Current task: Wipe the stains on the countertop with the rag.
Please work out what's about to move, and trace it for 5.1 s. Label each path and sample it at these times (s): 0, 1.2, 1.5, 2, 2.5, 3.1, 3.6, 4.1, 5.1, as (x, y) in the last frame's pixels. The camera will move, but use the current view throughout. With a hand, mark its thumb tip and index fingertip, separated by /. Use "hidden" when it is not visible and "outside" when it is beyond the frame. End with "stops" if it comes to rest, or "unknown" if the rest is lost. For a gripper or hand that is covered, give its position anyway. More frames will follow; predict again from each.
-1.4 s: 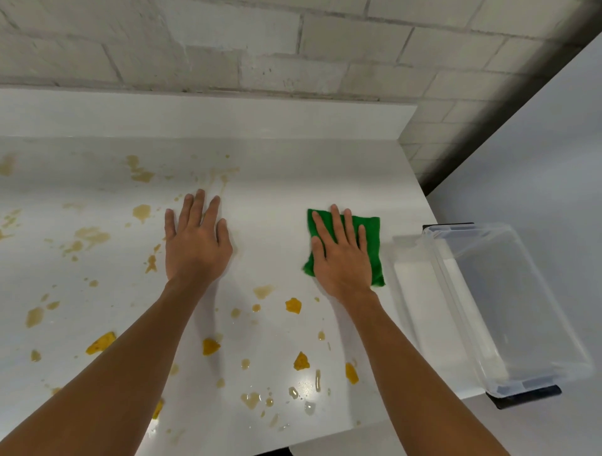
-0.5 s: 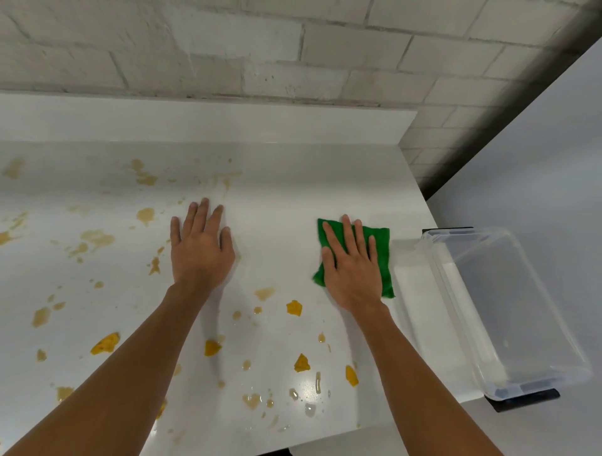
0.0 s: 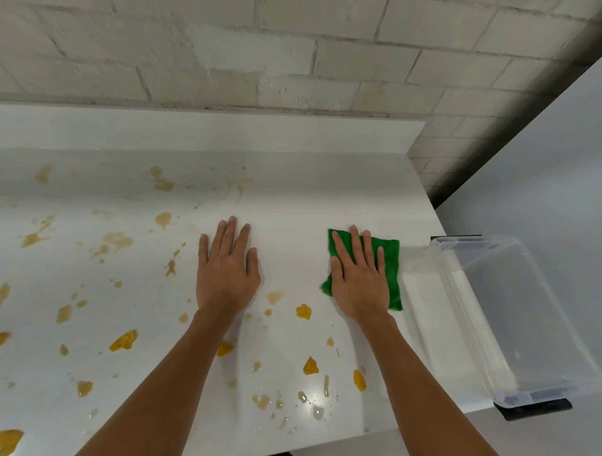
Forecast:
green rag: (363, 269) (358, 293) (353, 275) (345, 275) (333, 263) (304, 268) (298, 273) (296, 282) (351, 276)
left hand: (250, 250)/(242, 225) (249, 250)/(242, 225) (249, 250)/(242, 225) (249, 251)/(242, 226) (245, 252)/(240, 229) (240, 251)/(238, 229) stops
right hand: (338, 258)/(340, 231) (333, 291)/(331, 260) (328, 267)/(331, 239) (319, 268)/(320, 240) (306, 255)/(308, 228) (277, 268)/(277, 239) (271, 276)/(270, 246) (269, 284)/(268, 253) (324, 268)/(332, 239)

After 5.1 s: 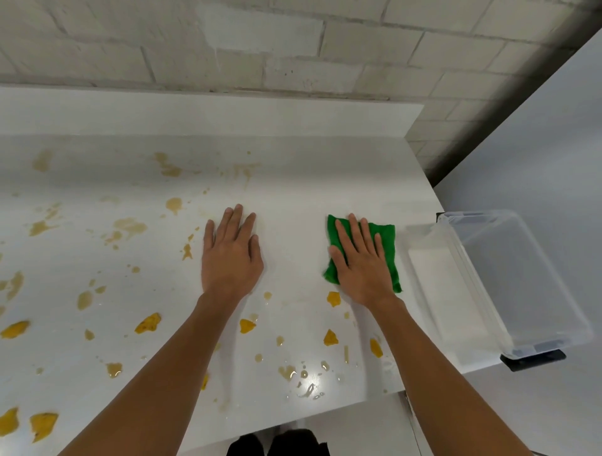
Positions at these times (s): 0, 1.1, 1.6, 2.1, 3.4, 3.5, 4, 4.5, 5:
green rag: (362, 253) (364, 284) (362, 273) (343, 273) (336, 279) (349, 284) (385, 301) (385, 319) (395, 331)
left hand: (252, 236)/(248, 214) (263, 254)/(250, 226) (262, 253)/(249, 227) (258, 253)/(248, 229) (253, 255)/(245, 231) (259, 257)/(246, 232) (287, 268)/(264, 240) (286, 267)/(265, 241) (286, 282)/(270, 256)
right hand: (336, 246)/(342, 220) (345, 283)/(340, 253) (344, 270)/(340, 241) (326, 273)/(322, 244) (316, 281)/(309, 251) (333, 287)/(325, 257) (366, 304)/(362, 272) (367, 322)/(360, 289) (378, 331)/(370, 298)

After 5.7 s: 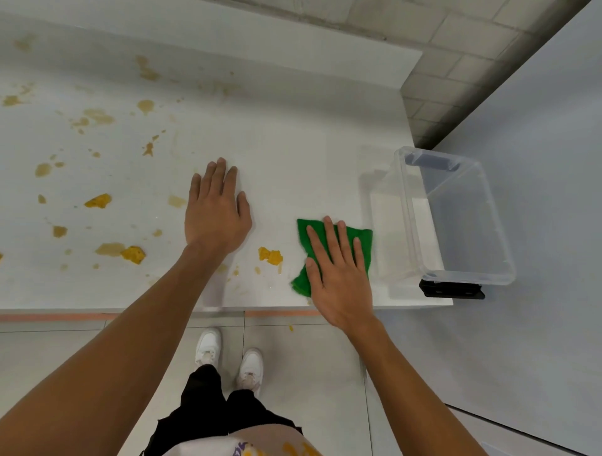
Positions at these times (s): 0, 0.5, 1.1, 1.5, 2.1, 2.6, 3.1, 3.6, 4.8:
green rag: (333, 259) (315, 246) (286, 258) (289, 248) (262, 271) (259, 246) (280, 244) (269, 258) (238, 231)
left hand: (239, 193)/(227, 166) (229, 195)/(222, 176) (209, 201)/(200, 177) (207, 199)/(200, 177) (196, 196)/(199, 177) (191, 196)/(200, 179) (186, 197)/(191, 177) (179, 189)/(184, 170) (161, 190)/(176, 173)
right hand: (314, 258)/(317, 228) (294, 247)/(293, 216) (268, 265)/(258, 234) (269, 250)/(262, 219) (248, 284)/(231, 254) (239, 251)/(233, 220) (263, 246)/(258, 215) (247, 261)/(251, 226) (217, 229)/(224, 197)

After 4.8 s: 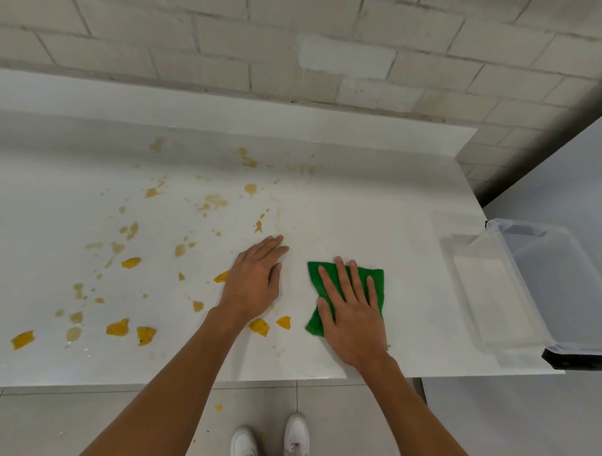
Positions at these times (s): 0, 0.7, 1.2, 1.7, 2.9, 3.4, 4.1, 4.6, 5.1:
green rag: (345, 300) (309, 312) (323, 318) (322, 317) (279, 294) (279, 288) (274, 329) (272, 335) (294, 297)
left hand: (276, 264)/(284, 247) (247, 268)/(251, 250) (242, 268)/(248, 249) (235, 267)/(242, 250) (226, 255)/(237, 242) (225, 253)/(237, 242) (227, 250)/(239, 239) (232, 243)/(241, 225) (237, 235)/(241, 217)
right hand: (326, 298)/(328, 268) (290, 324)/(275, 294) (309, 328)/(292, 299) (302, 322)/(295, 290) (254, 289)/(270, 259) (254, 283)/(271, 254) (249, 332)/(258, 293) (242, 341)/(252, 300) (268, 305)/(273, 269)

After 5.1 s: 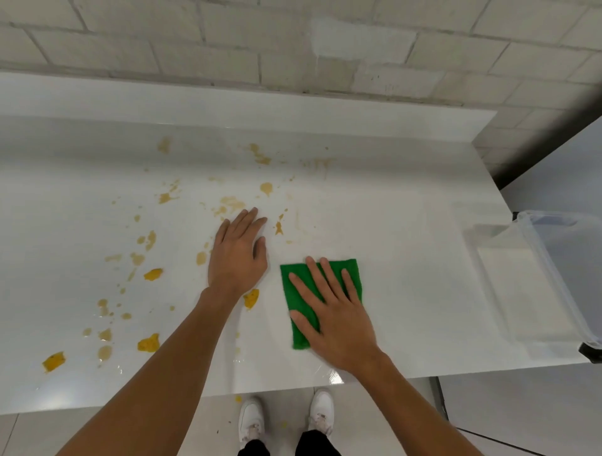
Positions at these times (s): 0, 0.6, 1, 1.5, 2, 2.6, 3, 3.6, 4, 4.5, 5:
green rag: (323, 301) (340, 289) (354, 264) (334, 245) (351, 242) (340, 257) (328, 249) (333, 259) (320, 260) (321, 259) (318, 248)
left hand: (258, 239)/(261, 219) (259, 238)/(261, 217) (259, 238)/(260, 218) (259, 231)/(258, 210) (260, 229)/(259, 208) (259, 229)/(258, 208) (258, 230)/(258, 208) (256, 230)/(257, 209) (252, 232)/(254, 210) (246, 232)/(251, 213) (244, 231)/(250, 213)
right hand: (297, 310)/(299, 272) (317, 296)/(318, 261) (335, 261)/(353, 239) (310, 247)/(314, 220) (325, 240)/(331, 213) (316, 261)/(315, 231) (303, 251)/(302, 223) (308, 263)/(307, 232) (297, 267)/(291, 238) (297, 264)/(293, 235) (292, 254)/(291, 225)

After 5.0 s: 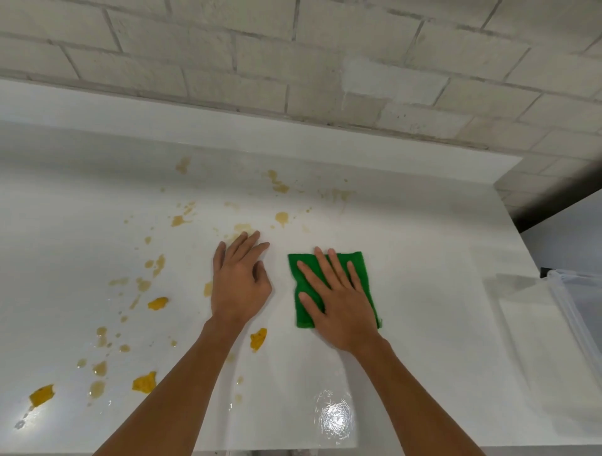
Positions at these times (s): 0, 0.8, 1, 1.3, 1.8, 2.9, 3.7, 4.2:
green rag: (332, 289) (325, 266) (349, 283) (343, 249) (352, 236) (337, 237) (349, 239) (344, 232)
left hand: (256, 264)/(264, 244) (264, 258)/(268, 237) (268, 246)/(269, 227) (273, 234)/(270, 212) (274, 234)/(271, 212) (275, 233)/(271, 211) (274, 232)/(270, 210) (268, 233)/(264, 211)
right hand: (305, 292)/(305, 260) (298, 266)/(300, 238) (324, 287)/(321, 256) (317, 246)/(320, 222) (328, 233)/(330, 210) (312, 236)/(312, 211) (326, 231)/(333, 209) (320, 226)/(325, 203)

